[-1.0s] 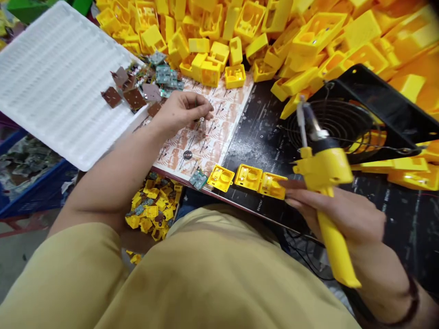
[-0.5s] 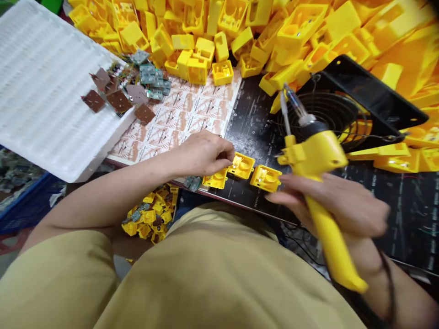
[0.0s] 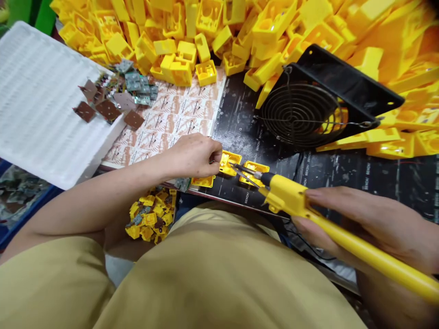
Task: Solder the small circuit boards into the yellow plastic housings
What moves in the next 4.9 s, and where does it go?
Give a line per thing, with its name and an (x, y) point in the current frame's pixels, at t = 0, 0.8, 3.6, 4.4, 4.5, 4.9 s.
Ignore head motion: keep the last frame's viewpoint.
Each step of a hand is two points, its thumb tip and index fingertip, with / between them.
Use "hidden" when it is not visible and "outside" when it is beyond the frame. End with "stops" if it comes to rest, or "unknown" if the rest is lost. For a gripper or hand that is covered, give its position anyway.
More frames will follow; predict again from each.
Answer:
yellow soldering gun: (291, 172) (288, 193) (273, 191) (291, 168) (303, 164) (280, 165)
yellow plastic housing: (230, 164) (231, 163) (229, 163) (230, 163) (229, 164) (210, 162)
left hand: (213, 164)/(214, 165) (215, 164)/(214, 165) (217, 156)/(216, 157) (216, 154)/(217, 141) (225, 164)/(228, 142) (214, 182)/(234, 148)

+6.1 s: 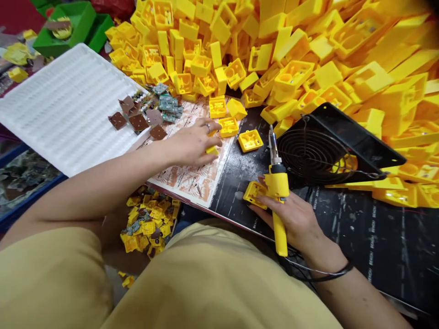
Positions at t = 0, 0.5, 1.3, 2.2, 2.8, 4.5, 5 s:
yellow soldering gun: (278, 187) (277, 188) (283, 189) (253, 182) (269, 183) (272, 194) (268, 211)
yellow plastic housing: (255, 194) (252, 199) (256, 200) (244, 203) (254, 204) (249, 203) (257, 202)
yellow plastic housing: hidden hidden (214, 184) (231, 195) (236, 194) (241, 193) (241, 193)
yellow plastic housing: (213, 146) (202, 150) (202, 150) (198, 169) (214, 191) stops
left hand: (215, 156)/(219, 146) (220, 192)/(249, 186) (213, 197)/(222, 163) (196, 183)/(215, 166) (180, 142)/(181, 140) (181, 172)/(185, 174) (202, 179)/(205, 179)
right hand: (257, 206)/(255, 199) (254, 210)/(253, 201) (254, 214)/(258, 201) (237, 207)/(232, 197) (244, 207)/(242, 196) (248, 210)/(247, 213) unknown

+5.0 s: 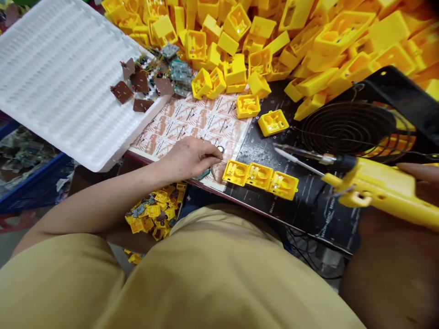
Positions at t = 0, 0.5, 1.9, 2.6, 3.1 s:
yellow soldering gun: (304, 193) (299, 212) (310, 201) (319, 201) (295, 204)
small green circuit board: (204, 173) hidden (208, 186) (209, 184) hidden
left hand: (217, 160)/(219, 161) (221, 173)/(221, 174) (219, 173)/(222, 168) (224, 169)/(223, 171) (224, 166)/(224, 166)

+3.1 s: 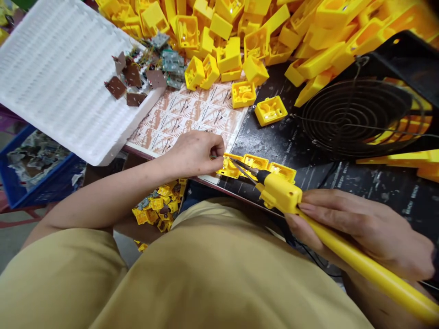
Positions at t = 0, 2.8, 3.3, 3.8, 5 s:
yellow soldering gun: (283, 196) hidden hidden hidden (287, 148)
yellow plastic housing: (282, 172) (282, 172) (282, 172) hidden (273, 175)
small brown circuit board: hidden (119, 78) (108, 58) (232, 176) hidden
left hand: (217, 159)/(217, 158) (221, 163)/(220, 158) (111, 63)/(121, 65) (271, 155)/(266, 168) (241, 147)/(240, 151)

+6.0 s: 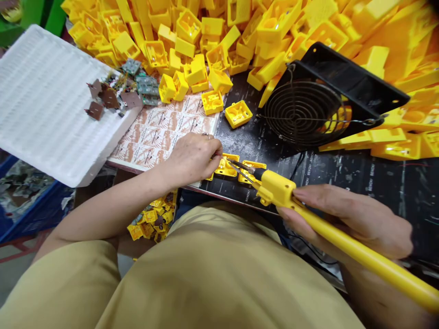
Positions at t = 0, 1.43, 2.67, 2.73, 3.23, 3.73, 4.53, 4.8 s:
yellow soldering gun: hidden (292, 187) (291, 195) (293, 195) (314, 169) (274, 159) (289, 154) (266, 144)
yellow plastic housing: (252, 173) (252, 173) (252, 173) (252, 173) (252, 173) (244, 173) (255, 169) (243, 166)
yellow plastic housing: (213, 101) (213, 101) (213, 101) (213, 101) (213, 101) (213, 101) (215, 104) (211, 121)
left hand: (216, 154)/(215, 156) (217, 159)/(214, 163) (215, 164)/(212, 167) (215, 164)/(213, 166) (224, 186)/(232, 153) (186, 170)/(195, 150) (212, 122)/(218, 100) (205, 130)/(209, 123)

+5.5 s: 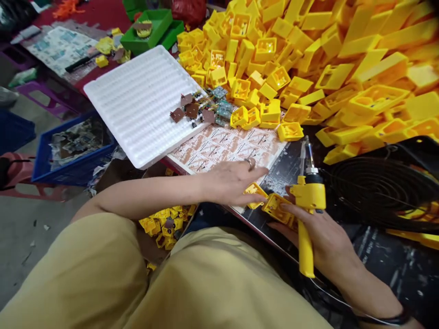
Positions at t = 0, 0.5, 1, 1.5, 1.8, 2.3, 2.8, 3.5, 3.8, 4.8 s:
yellow soldering gun: (309, 199) (333, 201) (278, 180) (304, 188) (336, 206) (338, 224) (339, 242) (328, 237) (338, 240) (366, 234)
yellow plastic housing: (295, 218) (302, 221) (310, 220) (312, 226) (314, 229) (314, 226) stops
yellow plastic housing: (276, 207) (279, 208) (279, 209) (280, 210) (285, 212) stops
small green circuit board: hidden hidden (213, 111) (229, 184) (233, 179) (238, 199) (239, 198) hidden hidden (239, 192)
left hand: (261, 194)/(257, 170) (208, 107)/(205, 109) (221, 109)/(220, 108) (226, 160)/(237, 158) (239, 178)/(232, 175) (249, 190)/(248, 192) (253, 186)/(250, 189) (257, 185)/(250, 187) (256, 184)/(250, 185) (242, 176)/(241, 178)
right hand: (282, 224)/(284, 208) (279, 221)/(294, 203) (251, 205)/(252, 190) (267, 216)/(275, 197) (292, 221)/(298, 216) unknown

